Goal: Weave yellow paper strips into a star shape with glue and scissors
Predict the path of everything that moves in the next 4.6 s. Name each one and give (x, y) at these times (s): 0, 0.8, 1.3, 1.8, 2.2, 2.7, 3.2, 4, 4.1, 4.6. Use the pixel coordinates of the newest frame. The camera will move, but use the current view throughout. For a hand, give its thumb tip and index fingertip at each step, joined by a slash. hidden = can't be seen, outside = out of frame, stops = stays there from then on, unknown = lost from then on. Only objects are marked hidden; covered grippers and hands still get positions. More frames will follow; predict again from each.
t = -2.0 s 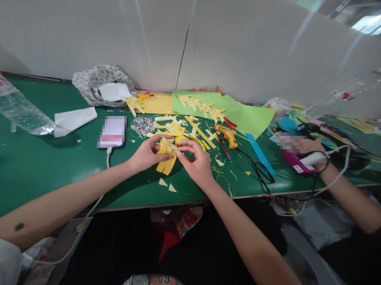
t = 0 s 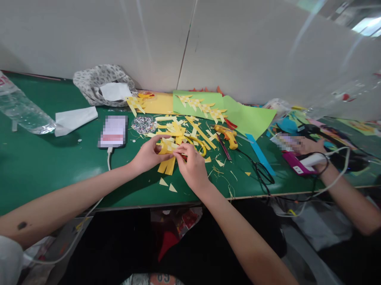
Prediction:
left hand: (173, 156)/(170, 139) (173, 155)/(170, 138) (173, 157)/(172, 140) (173, 156)/(172, 141) (174, 155)/(172, 139) (175, 154)/(173, 139) (173, 151)/(171, 137) (175, 155)/(172, 141) (176, 159)/(175, 145) (175, 152)/(177, 147)
right hand: (177, 153)/(177, 149) (184, 151)/(186, 151) (179, 155)/(181, 157) (177, 155)/(185, 154) (182, 151)/(188, 154) (176, 152)/(182, 157) (178, 153)/(178, 156) (191, 144)/(194, 142) (186, 146)/(189, 141) (183, 150)/(183, 150)

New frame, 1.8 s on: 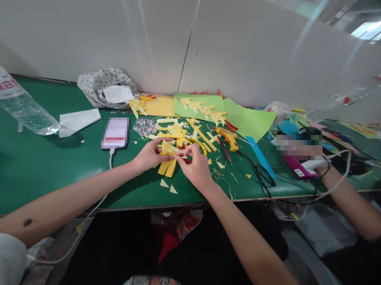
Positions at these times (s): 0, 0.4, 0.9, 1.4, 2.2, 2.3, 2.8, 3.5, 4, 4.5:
woven yellow paper strip piece: (168, 154) (170, 154) (170, 152) (171, 150) (171, 153) (171, 155) (173, 156) (177, 154) stops
left hand: (174, 158)/(172, 143) (175, 156)/(173, 140) (176, 156)/(174, 140) (174, 153)/(172, 139) (176, 156)/(173, 143) (177, 160)/(176, 147) (176, 153)/(177, 148) (170, 148)/(175, 136) stops
right hand: (178, 156)/(186, 156) (183, 153)/(188, 156) (177, 153)/(183, 159) (179, 154)/(179, 158) (192, 145)/(195, 144) (187, 148)/(190, 143) (183, 151)/(184, 152) (186, 150)/(186, 148) (187, 150)/(186, 149) (187, 151)/(189, 148)

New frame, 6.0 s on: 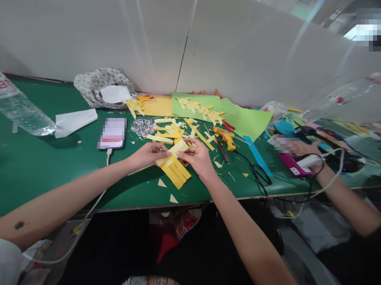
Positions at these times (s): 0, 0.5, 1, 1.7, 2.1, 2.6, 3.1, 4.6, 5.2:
woven yellow paper strip piece: (174, 164) (176, 162) (176, 164) (175, 162) (173, 160) (161, 134) (154, 128) (171, 147) (172, 155)
pale yellow paper strip: (160, 139) (160, 139) (160, 139) (160, 139) (160, 139) (162, 140) (164, 140) (195, 136) (187, 140)
left hand: (173, 154)/(169, 157) (173, 154)/(169, 157) (172, 156)/(170, 158) (173, 158)/(168, 162) (173, 158)/(165, 161) (158, 135)/(153, 138) (152, 127)/(149, 130) (165, 144)/(163, 144) (171, 153)/(171, 153)
right hand: (177, 152)/(184, 141) (177, 151)/(184, 139) (175, 155)/(181, 141) (174, 155)/(181, 141) (175, 157)/(179, 143) (197, 141)/(199, 137) (166, 156)/(164, 146) (200, 133)/(186, 136) (173, 155)/(182, 148)

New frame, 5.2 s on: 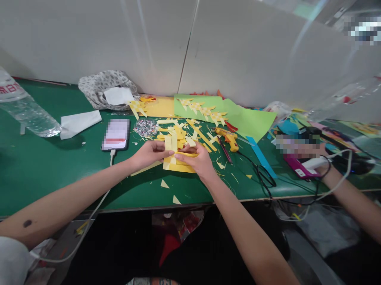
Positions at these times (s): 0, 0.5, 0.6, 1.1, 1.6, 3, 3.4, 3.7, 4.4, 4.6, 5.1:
woven yellow paper strip piece: (176, 156) (176, 155) (176, 155) (174, 157) (176, 157) (178, 149) (174, 143) stops
pale yellow paper strip: (190, 142) (192, 141) (192, 141) (191, 142) (192, 142) (196, 137) (210, 137) (207, 138) (202, 136) (200, 139) (199, 140)
left hand: (175, 154)/(174, 154) (174, 153)/(175, 151) (174, 154)/(176, 150) (174, 153)/(175, 151) (176, 159)/(177, 155) (174, 157)/(178, 152) (171, 151)/(172, 144) stops
right hand: (177, 156)/(185, 149) (177, 154)/(187, 149) (177, 155)/(187, 149) (176, 156)/(185, 150) (178, 154)/(187, 151) (180, 147)/(189, 141) (189, 145)/(202, 141) (190, 145)/(200, 146) (187, 147)/(191, 148) (185, 145)/(191, 145) (188, 145)/(188, 145)

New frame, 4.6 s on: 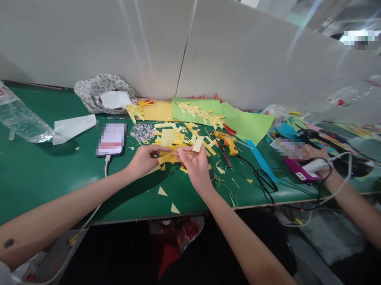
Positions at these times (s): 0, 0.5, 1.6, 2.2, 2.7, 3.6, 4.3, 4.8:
woven yellow paper strip piece: (171, 150) (171, 150) (167, 147) (165, 145) (162, 133) (171, 144) (170, 147) (170, 148)
pale yellow paper strip: (198, 144) (197, 145) (191, 147) (187, 147) (184, 135) (177, 137) (176, 142) (172, 143)
left hand: (167, 157)/(170, 152) (168, 157)/(170, 151) (171, 158)/(170, 148) (167, 151)/(169, 146) (160, 142)/(159, 133) (171, 157)/(172, 144) (167, 148)/(156, 147) (170, 152)/(169, 144)
right hand: (182, 151)/(189, 150) (186, 151)/(186, 150) (178, 160)/(179, 154) (177, 160)/(174, 152) (186, 150)/(175, 153) (179, 149)/(173, 160) (178, 152)/(171, 167) (174, 156)/(172, 169)

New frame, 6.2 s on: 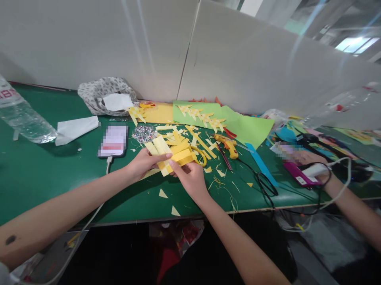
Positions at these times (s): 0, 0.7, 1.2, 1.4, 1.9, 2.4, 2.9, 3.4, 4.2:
woven yellow paper strip piece: (169, 154) (170, 156) (170, 156) (170, 156) (171, 156) (174, 154) (183, 150) (173, 154) (164, 147)
pale yellow paper strip: (165, 151) (165, 153) (165, 153) (165, 153) (166, 152) (171, 151) (182, 145) (169, 151) (158, 144)
left hand: (172, 155)/(172, 151) (171, 155)/(172, 151) (171, 155)/(172, 152) (171, 155)/(172, 152) (171, 156)/(172, 150) (173, 159)/(173, 151) (173, 159)/(172, 149) (171, 156)/(172, 151) (165, 147)/(163, 142)
right hand: (170, 165)/(171, 170) (175, 160)/(175, 160) (175, 160)/(175, 158) (175, 161)/(175, 159) (175, 160)/(175, 160) (178, 157)/(178, 158) (186, 152)/(186, 154) (176, 161)/(176, 158) (185, 151)/(187, 149)

